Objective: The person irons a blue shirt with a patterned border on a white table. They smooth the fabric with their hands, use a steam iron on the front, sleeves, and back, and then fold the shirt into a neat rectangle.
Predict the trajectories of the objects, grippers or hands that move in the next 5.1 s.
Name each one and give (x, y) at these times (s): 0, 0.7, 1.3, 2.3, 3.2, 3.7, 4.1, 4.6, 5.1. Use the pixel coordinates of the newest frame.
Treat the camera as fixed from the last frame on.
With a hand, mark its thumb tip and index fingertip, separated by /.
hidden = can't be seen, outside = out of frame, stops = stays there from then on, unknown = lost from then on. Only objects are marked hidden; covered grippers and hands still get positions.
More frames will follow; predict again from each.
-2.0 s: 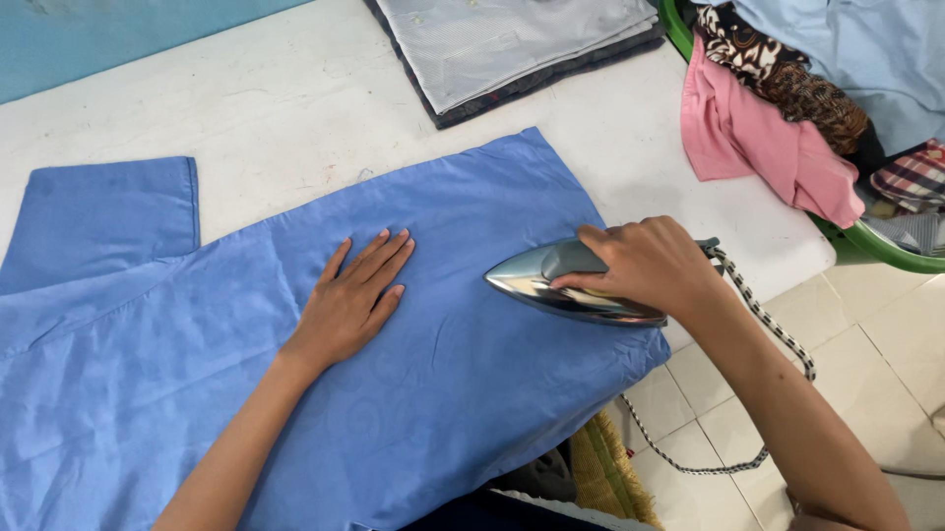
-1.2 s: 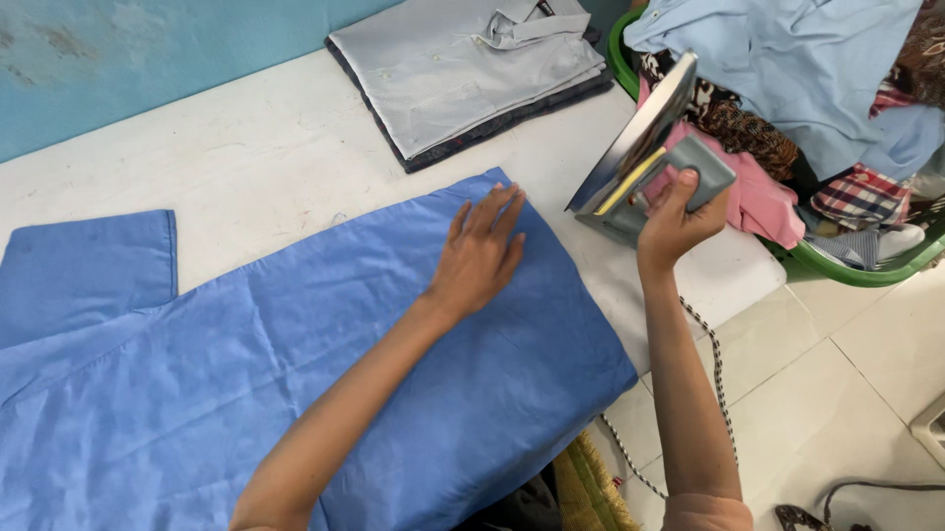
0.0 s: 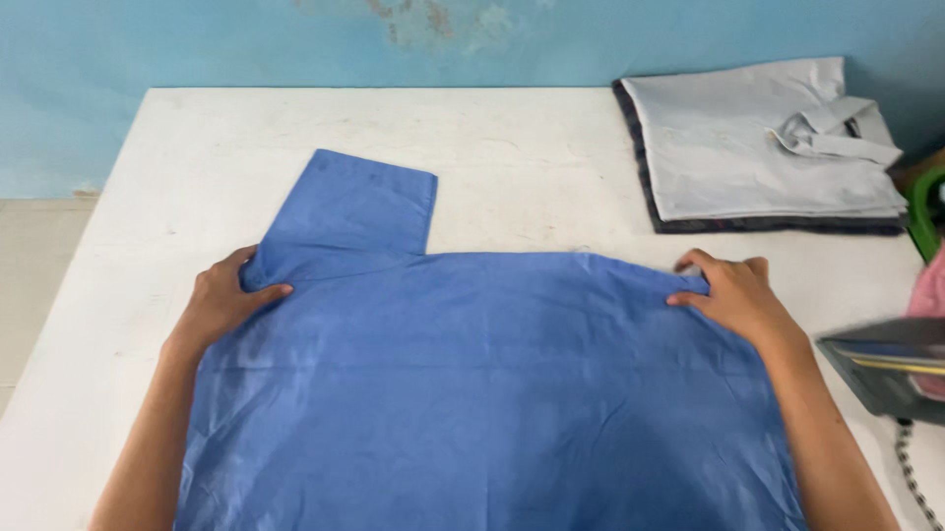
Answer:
blue shirt with patterned collar: (487, 450) (465, 274) (446, 249) (475, 247) (475, 248) (466, 261) stops
gray and chrome iron: (901, 372) (901, 372) (901, 372) (901, 372) (901, 372) (901, 372) (901, 372) (901, 372) outside
left hand: (286, 290)/(246, 249) (238, 83)/(202, 65) (334, 226)/(316, 184) (333, 288)/(311, 244) (504, 276)/(495, 228) (534, 289)/(536, 239) (535, 290)/(534, 239) (584, 345)/(589, 285) (685, 310)/(696, 255)
right hand: (668, 302)/(680, 272) (639, 79)/(668, 59) (522, 223)/(527, 175) (488, 313)/(494, 261) (628, 261)/(662, 223) (627, 298)/(659, 252) (644, 284)/(674, 237) (682, 363)/(699, 313) outside

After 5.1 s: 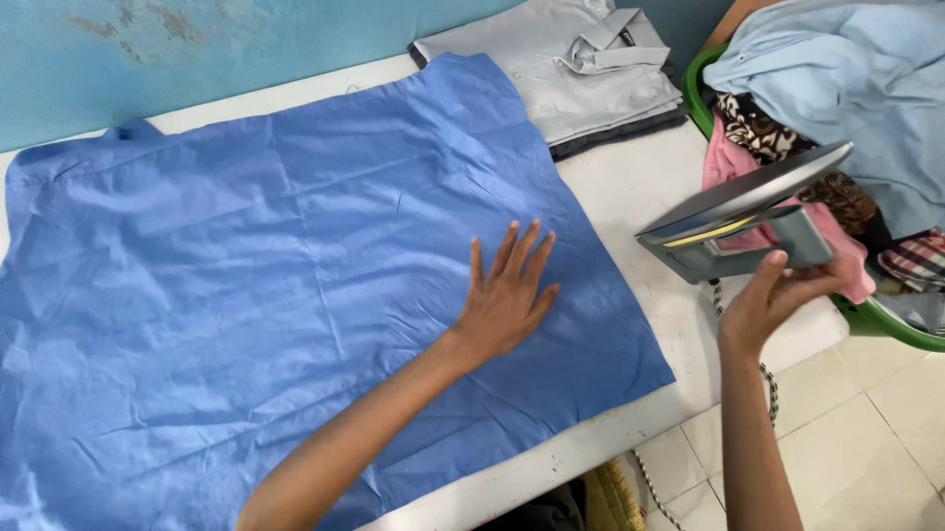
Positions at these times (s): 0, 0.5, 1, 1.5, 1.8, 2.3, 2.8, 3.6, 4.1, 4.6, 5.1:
gray and chrome iron: (746, 224) (672, 192) (193, 362) (142, 400) (127, 416) (137, 422) (138, 466) (138, 493) (127, 529) (176, 511) (197, 472)
left hand: (554, 290)/(548, 237) (428, 275)/(426, 227) (31, 426)/outside (50, 411)/outside (43, 418)/outside (36, 417)/outside (34, 412)/outside (32, 415)/outside (29, 416)/outside (25, 416)/outside (4, 428)/outside
right hand: (784, 255)/(832, 253) (694, 193)/(740, 180) (176, 353)/(200, 290) (106, 419)/(125, 361) (108, 440)/(123, 379) (116, 449)/(133, 389) (131, 492)/(147, 430) outside/(149, 462) outside/(146, 506) outside/(213, 485) (201, 501)/(224, 438)

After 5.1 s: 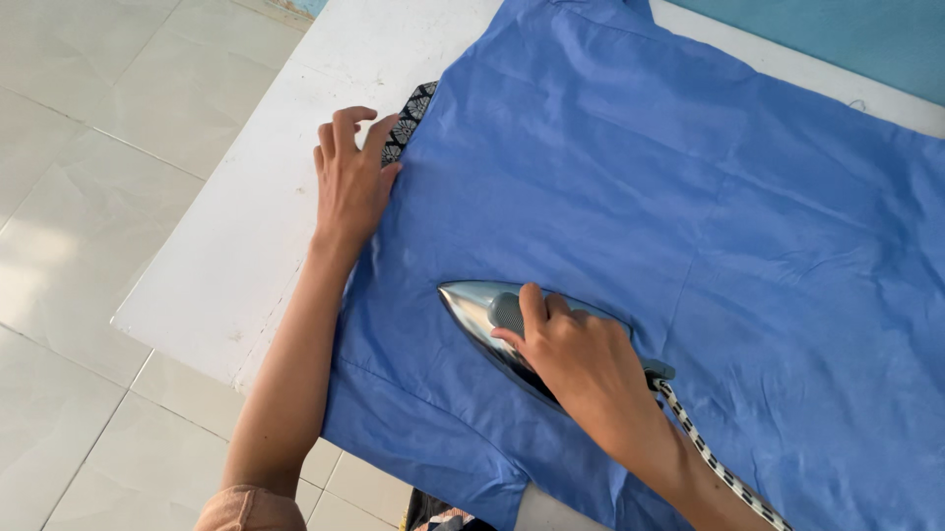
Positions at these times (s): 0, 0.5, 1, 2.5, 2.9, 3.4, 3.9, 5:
gray and chrome iron: (546, 342) (556, 316) (560, 269) (554, 427) (602, 438) (601, 404) (607, 384) (645, 324)
left hand: (399, 166)/(396, 118) (442, 196)/(450, 167) (444, 191)/(452, 165) (463, 222)/(478, 197) (463, 220)/(478, 195) (483, 254)/(502, 228) (490, 246)/(506, 205) (498, 259)/(504, 203)
right hand: (493, 345)/(541, 313) (513, 288)/(562, 275) (525, 234)/(574, 215) (506, 459)/(540, 409) (550, 444)/(599, 408) (559, 389)/(609, 359) (572, 354)/(627, 343) (616, 285)/(674, 279)

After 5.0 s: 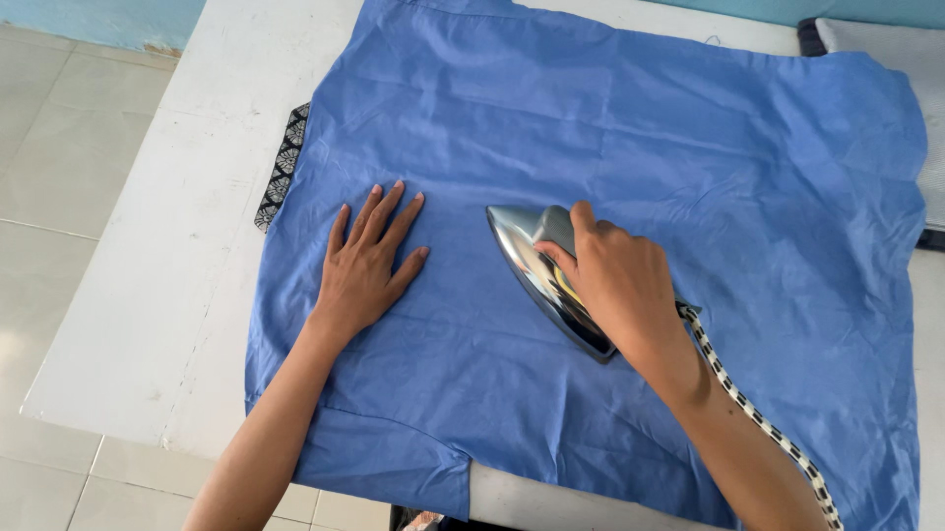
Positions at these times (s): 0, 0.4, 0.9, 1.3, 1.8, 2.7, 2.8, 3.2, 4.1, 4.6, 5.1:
gray and chrome iron: (569, 277) (617, 303) (597, 356) (595, 394) (603, 440) (658, 398) (651, 379) (664, 366) (689, 316) (638, 286) (753, 325)
left hand: (425, 251)/(417, 196) (425, 249)/(418, 196) (462, 262)/(463, 210) (463, 262)/(464, 209) (463, 264)/(466, 211) (520, 267)/(528, 216) (519, 266)/(526, 216) (515, 267)/(523, 218) (497, 233)/(507, 188) stops
right hand: (534, 248)/(585, 229) (584, 273)/(637, 258) (553, 371)/(591, 323) (545, 423)/(589, 379) (558, 484)/(590, 427) (611, 417)/(657, 378) (608, 391)/(652, 354) (620, 361)/(657, 319) (656, 308)/(703, 266) (598, 265)/(639, 226) (719, 296)/(767, 261)

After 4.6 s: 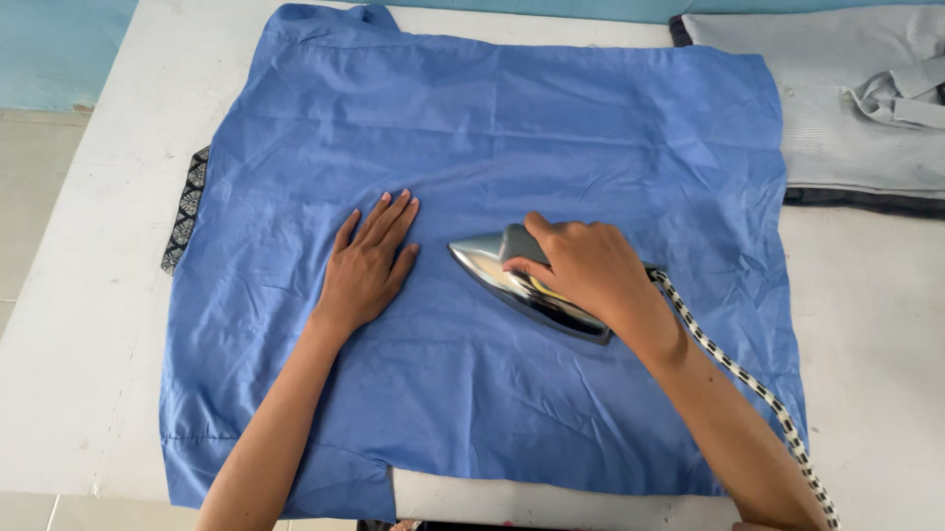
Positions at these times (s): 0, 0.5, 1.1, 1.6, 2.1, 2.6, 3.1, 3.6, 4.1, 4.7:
gray and chrome iron: (546, 280) (651, 304) (596, 346) (604, 393) (635, 401) (656, 335) (718, 311) (776, 320) (659, 344) (736, 337)
left hand: (414, 246)/(413, 199) (415, 251)/(412, 205) (459, 264)/(473, 222) (458, 266)/(473, 222) (458, 264)/(474, 221) (517, 246)/(531, 201) (514, 241)/(528, 198) (516, 239)/(529, 197) (510, 238)/(523, 197) (517, 233)/(529, 190)
right hand: (507, 266)/(541, 225) (616, 280)/(656, 244) (549, 371)/(574, 316) (556, 434)/(586, 380) (585, 431)/(628, 387) (622, 320)/(665, 282) (687, 282)/(746, 271) (769, 264)/(832, 283) (627, 319)/(673, 303) (727, 300)/(779, 313)

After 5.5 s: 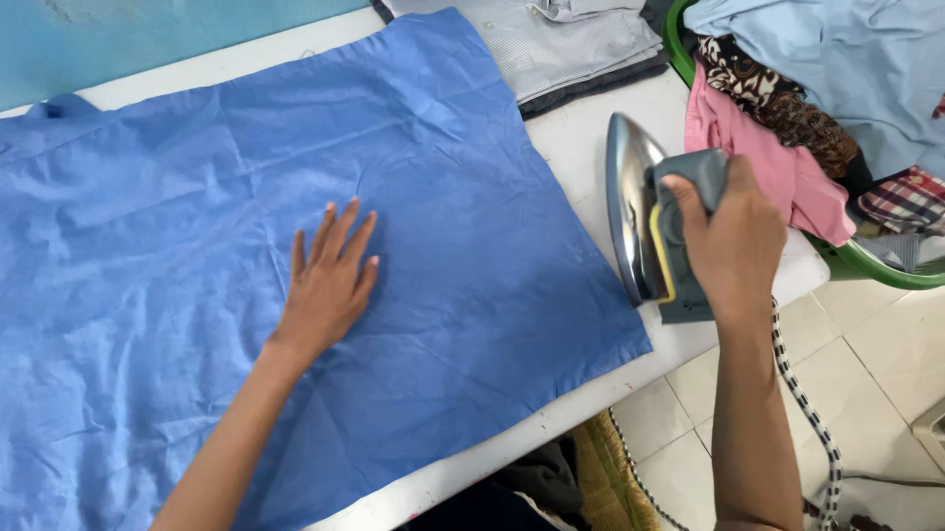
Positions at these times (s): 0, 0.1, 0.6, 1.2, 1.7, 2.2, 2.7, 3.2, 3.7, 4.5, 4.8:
blue shirt with patterned collar: (278, 280) (278, 280) (278, 280) (278, 280) (265, 254) (234, 175) (227, 201) stops
gray and chrome iron: (664, 221) (693, 185) (718, 170) (575, 253) (575, 253) (575, 253) (575, 253) (575, 253) (575, 253) (391, 242) (142, 413)
left hand: (373, 263)/(369, 215) (424, 251)/(423, 199) (587, 219)/(586, 151) (238, 339)/(208, 287) (196, 341)/(177, 294) (152, 236)/(146, 196) (108, 360)/(107, 314) (159, 338)/(153, 292) (495, 247)/(509, 202) (170, 307)/(184, 273) (33, 385)/(25, 350)
right hand: (667, 174)/(720, 184) (714, 153)/(756, 164) (756, 196)/(759, 187) (492, 267)/(495, 218) (372, 245)/(355, 196) (329, 137)/(315, 95) (189, 516)/(97, 500) (331, 451)/(276, 422) (706, 236)/(774, 234) (417, 258)/(472, 201) (99, 434)/(104, 363)

